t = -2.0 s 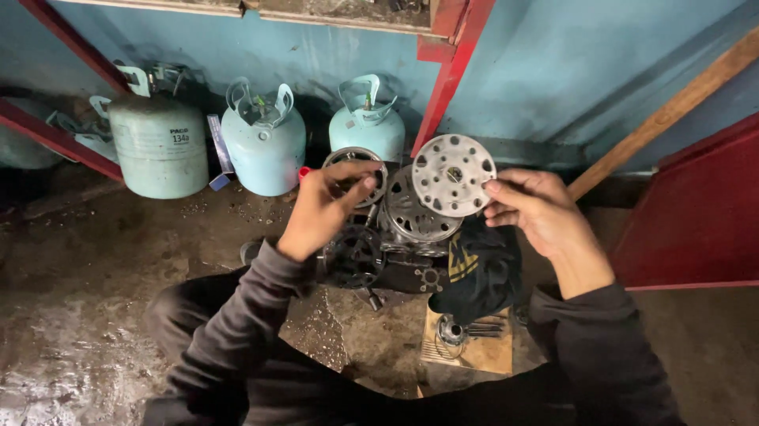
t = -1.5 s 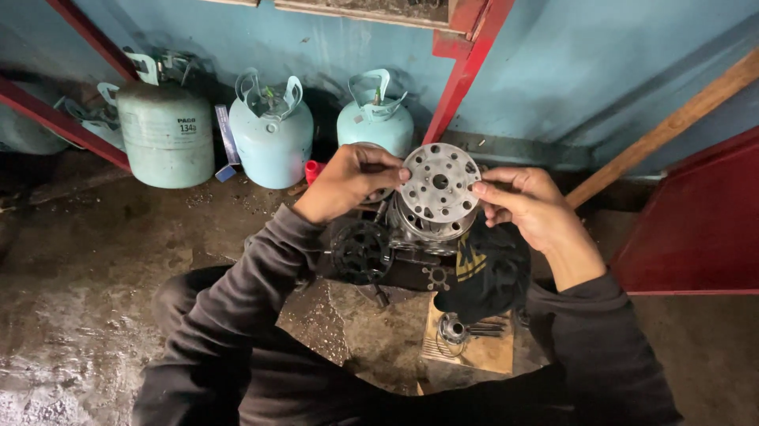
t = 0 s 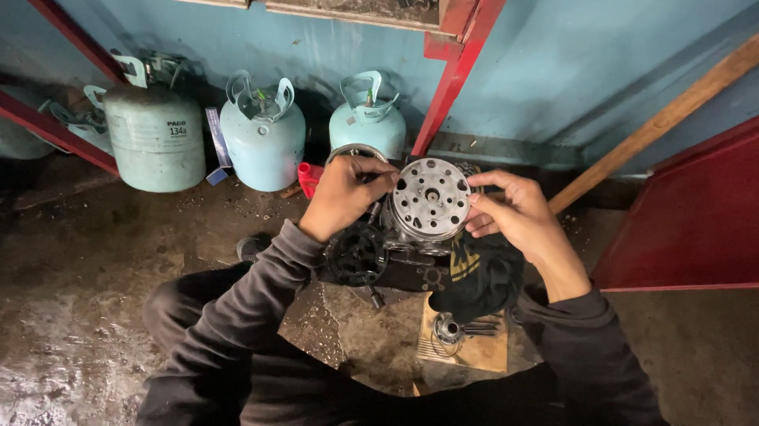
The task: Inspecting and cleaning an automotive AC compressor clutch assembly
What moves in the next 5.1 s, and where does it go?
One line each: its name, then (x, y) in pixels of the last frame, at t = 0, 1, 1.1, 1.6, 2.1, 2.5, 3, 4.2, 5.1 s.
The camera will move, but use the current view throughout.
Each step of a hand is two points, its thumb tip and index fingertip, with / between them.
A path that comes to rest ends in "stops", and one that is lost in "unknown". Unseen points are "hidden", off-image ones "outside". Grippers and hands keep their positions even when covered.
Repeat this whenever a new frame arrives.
left hand: (394, 181)/(400, 177) (389, 199)/(398, 178) (392, 202)/(400, 179) (390, 202)/(394, 186) (391, 197)/(394, 182) (392, 198)/(395, 184) (391, 200)/(395, 185) (390, 210)/(392, 188) (390, 219)/(393, 197)
right hand: (472, 198)/(468, 183) (470, 207)/(469, 191) (469, 208)/(469, 193) (469, 211)/(470, 196) (471, 209)/(470, 197) (469, 210)/(470, 197) (469, 211)/(469, 200) (461, 240)/(469, 198) (459, 240)/(464, 196)

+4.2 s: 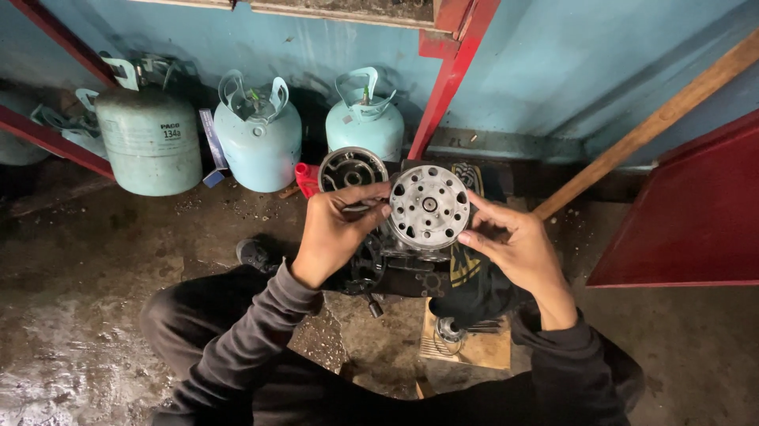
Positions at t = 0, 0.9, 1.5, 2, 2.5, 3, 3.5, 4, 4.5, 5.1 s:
left hand: (388, 211)/(390, 188) (388, 220)/(390, 198) (389, 216)/(389, 197) (390, 217)/(390, 197) (389, 216)/(391, 196) (396, 223)/(388, 191) (397, 233)/(395, 192) (395, 226)/(392, 185) (362, 199)/(369, 167) (309, 228)/(300, 241)
right hand: (462, 239)/(469, 195) (459, 239)/(464, 194) (462, 238)/(463, 194) (460, 237)/(463, 191) (461, 237)/(462, 192) (462, 236)/(468, 185) (450, 243)/(452, 190) (451, 230)/(451, 189) (478, 212)/(485, 184) (481, 250)/(484, 234)

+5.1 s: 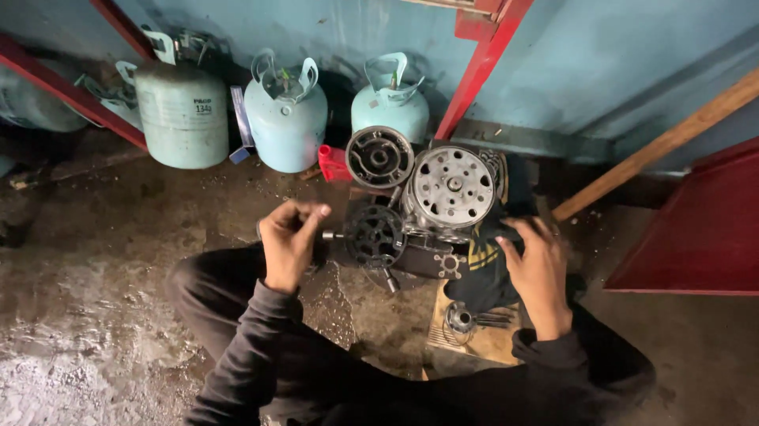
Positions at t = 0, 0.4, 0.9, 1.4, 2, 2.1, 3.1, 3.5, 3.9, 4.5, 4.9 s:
small star-shaped metal valve retainer: (449, 263) (449, 263) (460, 267) (470, 272) (468, 271) (472, 272) (470, 261) (460, 237) (466, 244) (477, 238) (432, 228)
dark cloth with yellow lettering: (491, 256) (494, 244) (511, 245) (517, 234) (517, 231) (516, 231) (524, 232) (519, 229) (523, 230) (528, 231) (532, 239)
left hand: (332, 207)/(323, 219) (415, 301)/(425, 289) (439, 285)/(439, 287) (469, 272)/(464, 269) (463, 278)/(461, 277) (465, 287)/(465, 280) (454, 257)/(454, 271) (447, 240)/(448, 256) (464, 244)/(452, 261) (468, 248)/(470, 247) (419, 219)/(423, 225)
right hand: (499, 240)/(503, 224) (516, 239)/(525, 234) (527, 261)/(524, 264) (476, 285)/(472, 277) (477, 265)/(475, 286) (482, 268)/(479, 279) (487, 251)/(478, 268) (461, 251)/(450, 257) (464, 253)/(462, 269) (475, 251)/(470, 252) (502, 271)/(493, 255)

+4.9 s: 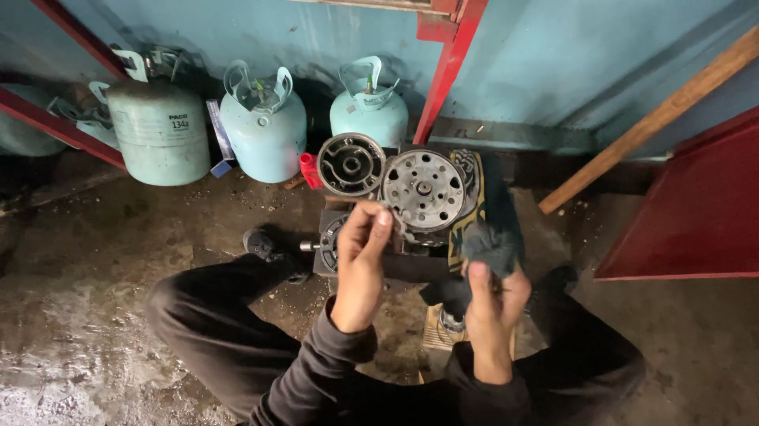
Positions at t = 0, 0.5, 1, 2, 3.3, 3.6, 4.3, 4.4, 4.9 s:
small star-shaped metal valve retainer: (397, 225) (392, 232) (387, 241) (393, 241) (409, 243) (411, 250) (412, 245) (412, 241) (427, 203)
dark cloth with yellow lettering: (487, 230) (474, 233) (482, 240) (463, 261) stops
left hand: (389, 216)/(392, 222) (357, 229)/(413, 228) (349, 204)/(392, 236) (355, 205)/(424, 197) (398, 249)/(403, 238) (398, 253)/(408, 238) (395, 243)/(400, 229) (395, 239)/(400, 226) (405, 201)/(411, 194)
right hand: (476, 265)/(468, 250) (410, 302)/(396, 262) (454, 312)/(452, 295) (468, 242)/(465, 229) (421, 262)/(427, 232) (425, 262)/(429, 243) (429, 260)/(428, 237) (434, 252)/(430, 234) (444, 219)/(442, 208)

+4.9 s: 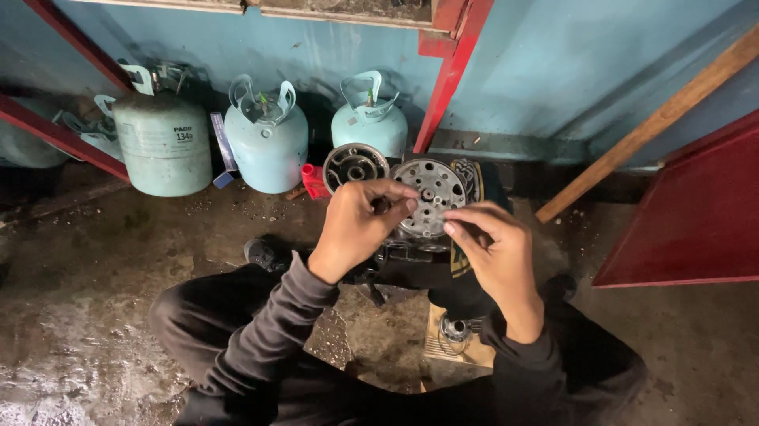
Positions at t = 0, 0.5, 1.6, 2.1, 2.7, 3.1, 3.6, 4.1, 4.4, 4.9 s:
left hand: (408, 207)/(414, 201) (419, 187)/(424, 179) (423, 185)/(428, 180) (413, 187)/(427, 176) (413, 195)/(427, 173) (412, 193)/(427, 171) (414, 199)/(427, 175) (414, 210)/(425, 180) (414, 211)/(421, 195) (413, 203)/(422, 193)
right hand: (445, 226)/(444, 215) (448, 207)/(446, 201) (442, 210)/(440, 204) (445, 212)/(441, 204) (443, 211)/(442, 202) (444, 210)/(442, 199) (442, 218)/(433, 207) (439, 228)/(434, 215) (441, 228)/(438, 211) (440, 228)/(434, 204)

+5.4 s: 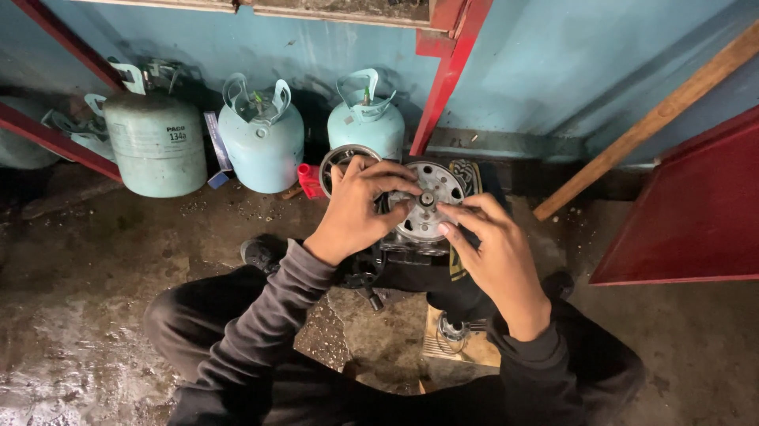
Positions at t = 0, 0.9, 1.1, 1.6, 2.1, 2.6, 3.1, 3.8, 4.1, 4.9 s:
dark cloth with yellow lettering: (461, 276) (461, 276) (461, 276) (461, 276) (461, 276) (461, 276) (461, 276) (461, 276) (461, 276) (500, 248)
round black spoked gasket: (358, 263) (358, 263) (358, 263) (358, 263) (358, 263) (358, 263) (358, 263) (341, 246) (321, 242) (380, 289)
left hand: (411, 207)/(420, 197) (407, 208)/(414, 190) (407, 206)/(420, 177) (393, 201)/(414, 177) (394, 207)/(409, 181) (339, 182)/(363, 168) (333, 238)/(317, 218) (329, 235)/(338, 218) (297, 222)/(298, 226) (315, 258)/(359, 244)
right hand: (442, 228)/(435, 206) (440, 230)/(434, 208) (441, 230)/(434, 208) (441, 230)/(441, 205) (441, 235)/(444, 211) (465, 239)/(469, 216) (478, 262)/(483, 255) (478, 276)/(480, 270) (484, 274)/(486, 267) (525, 226)/(519, 218)

